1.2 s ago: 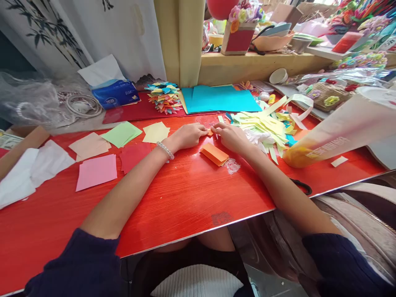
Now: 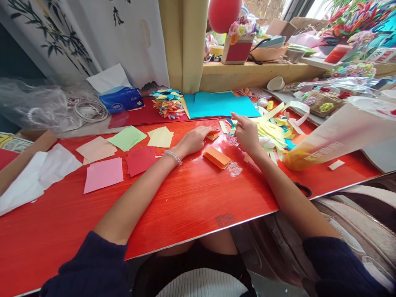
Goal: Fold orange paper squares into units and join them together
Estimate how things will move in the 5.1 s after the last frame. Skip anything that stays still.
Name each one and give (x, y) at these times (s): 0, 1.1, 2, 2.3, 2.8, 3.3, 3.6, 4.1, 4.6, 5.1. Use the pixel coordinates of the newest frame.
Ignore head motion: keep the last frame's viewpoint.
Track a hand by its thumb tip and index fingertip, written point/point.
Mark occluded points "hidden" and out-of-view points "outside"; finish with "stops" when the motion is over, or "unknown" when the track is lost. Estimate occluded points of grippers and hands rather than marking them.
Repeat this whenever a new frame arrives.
orange paper square: (217, 155) (214, 152) (163, 146) (170, 149) (173, 159) (176, 164) (180, 168) (178, 170) (178, 172) (178, 175)
left hand: (202, 137)/(214, 131) (209, 150)/(219, 149) (168, 156)/(168, 159) (172, 161)/(172, 161) (160, 157)/(159, 149) (158, 164)/(168, 149) (161, 167)/(172, 153) (167, 159)/(173, 168) (168, 161)/(173, 164) (170, 164)/(175, 165)
right hand: (240, 124)/(231, 113) (225, 119)/(217, 136) (157, 146)/(162, 158) (158, 154)/(161, 161) (170, 154)/(170, 160) (170, 151)/(169, 156) (168, 151)/(171, 158) (168, 153)/(167, 159) (164, 157)/(168, 161) (164, 158)/(169, 164)

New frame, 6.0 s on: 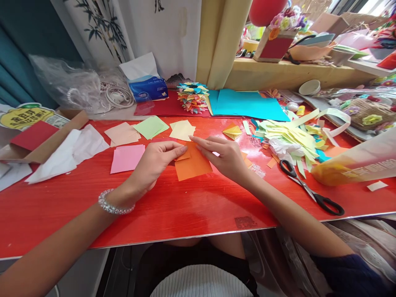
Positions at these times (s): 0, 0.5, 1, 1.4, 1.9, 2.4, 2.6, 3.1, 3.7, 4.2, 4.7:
orange paper square: (192, 163) (191, 165) (192, 169) (192, 170) (193, 174) (186, 164) (180, 131) (200, 139) (188, 143) (190, 145) (194, 151)
left hand: (189, 147)/(191, 153) (190, 150)/(192, 154) (192, 159)/(192, 159) (192, 160)/(193, 162) (191, 160)/(191, 163) (183, 143)/(180, 150) (167, 128)/(165, 131) (189, 147)/(187, 151) (190, 151)/(186, 156) (186, 147)/(178, 143) (182, 148)/(180, 145)
right hand: (201, 147)/(188, 140) (195, 148)/(189, 145) (191, 156)/(193, 161) (190, 158)/(195, 164) (189, 162)/(197, 167) (194, 158)/(201, 165) (196, 159)/(196, 161) (194, 148)/(196, 155) (191, 151)/(189, 154) (190, 151)/(189, 155) (188, 155)/(189, 160)

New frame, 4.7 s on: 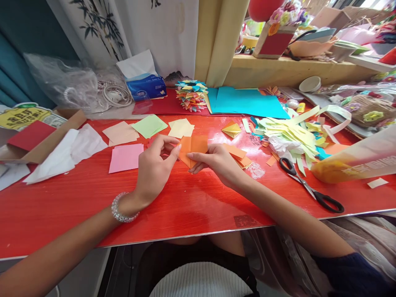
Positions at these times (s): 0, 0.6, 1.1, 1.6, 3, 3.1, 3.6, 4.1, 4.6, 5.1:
orange paper square: (192, 149) (193, 151) (194, 151) (195, 148) (189, 145) stops
left hand: (180, 147)/(178, 144) (186, 143)/(182, 148) (190, 149)/(189, 157) (190, 149)/(187, 160) (189, 150)/(185, 158) (190, 151)/(186, 161) (190, 150)/(184, 158) (192, 154)/(191, 161) (190, 150)/(188, 159) (190, 153)/(189, 159)
right hand: (186, 154)/(188, 159) (190, 160)/(191, 161) (189, 158)/(191, 163) (190, 155)/(190, 158) (187, 158)/(189, 159) (187, 155)/(191, 157) (189, 147)/(189, 156) (189, 153)/(190, 159) stops

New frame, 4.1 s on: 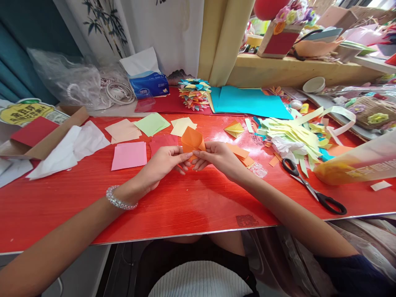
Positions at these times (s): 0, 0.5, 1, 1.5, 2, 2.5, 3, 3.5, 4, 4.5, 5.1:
orange paper square: (192, 142) (191, 143) (190, 144) (191, 144) (193, 144) (191, 141) (189, 140) (195, 141) (192, 147) (192, 150) (193, 151)
left hand: (195, 153)/(194, 159) (193, 149)/(190, 157) (193, 151)/(191, 158) (194, 151)/(193, 157) (197, 159)/(194, 163) (198, 156)/(195, 156) (197, 153)/(195, 154) (196, 145)/(194, 151) (195, 149)/(192, 152) (192, 146)/(190, 155) (192, 148)/(195, 146)
right hand: (192, 151)/(192, 157) (191, 152)/(193, 160) (191, 151)/(192, 159) (192, 148)/(193, 154) (195, 145)/(197, 154) (194, 143)/(196, 152) (193, 145)/(197, 157) (195, 144)/(199, 153) (196, 145)/(198, 152) (195, 147)/(197, 153) (197, 144)/(195, 145)

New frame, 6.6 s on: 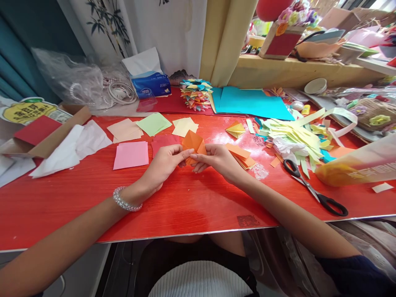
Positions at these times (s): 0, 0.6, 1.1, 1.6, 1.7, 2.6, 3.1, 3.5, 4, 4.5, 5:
left hand: (195, 149)/(191, 160) (196, 150)/(192, 156) (191, 143)/(191, 149) (193, 143)/(195, 140) (192, 142)/(194, 139) (192, 143)/(194, 147) (194, 150)/(191, 154) (199, 152)/(192, 160) (197, 150)/(193, 159) (198, 153)/(192, 161) (197, 150)/(194, 158)
right hand: (190, 154)/(192, 158) (193, 152)/(195, 156) (197, 144)/(196, 153) (200, 143)/(194, 140) (201, 143)/(194, 139) (201, 140)/(193, 135) (197, 146)/(198, 151) (197, 146)/(197, 149) (192, 155)/(196, 160) stops

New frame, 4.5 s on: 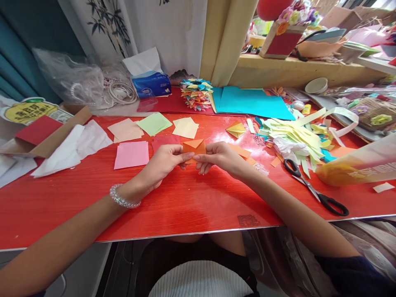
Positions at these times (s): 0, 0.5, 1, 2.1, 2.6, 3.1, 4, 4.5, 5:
orange paper square: (194, 149) (196, 149) (196, 152) (196, 156) (194, 153) (195, 150) (193, 151) (190, 146) (188, 163)
left hand: (198, 153)/(192, 161) (198, 150)/(194, 158) (197, 150)/(190, 160) (198, 151)/(192, 156) (197, 147)/(195, 152) (195, 149)/(196, 144) (193, 148)/(194, 141) (188, 145)/(192, 143) (196, 151)/(192, 156)
right hand: (191, 158)/(197, 163) (192, 157)/(196, 160) (192, 157)/(194, 160) (192, 152)/(196, 159) (194, 156)/(196, 158) (198, 149)/(198, 147) (198, 147)/(195, 146) (193, 155)/(196, 159) (182, 169)/(191, 176)

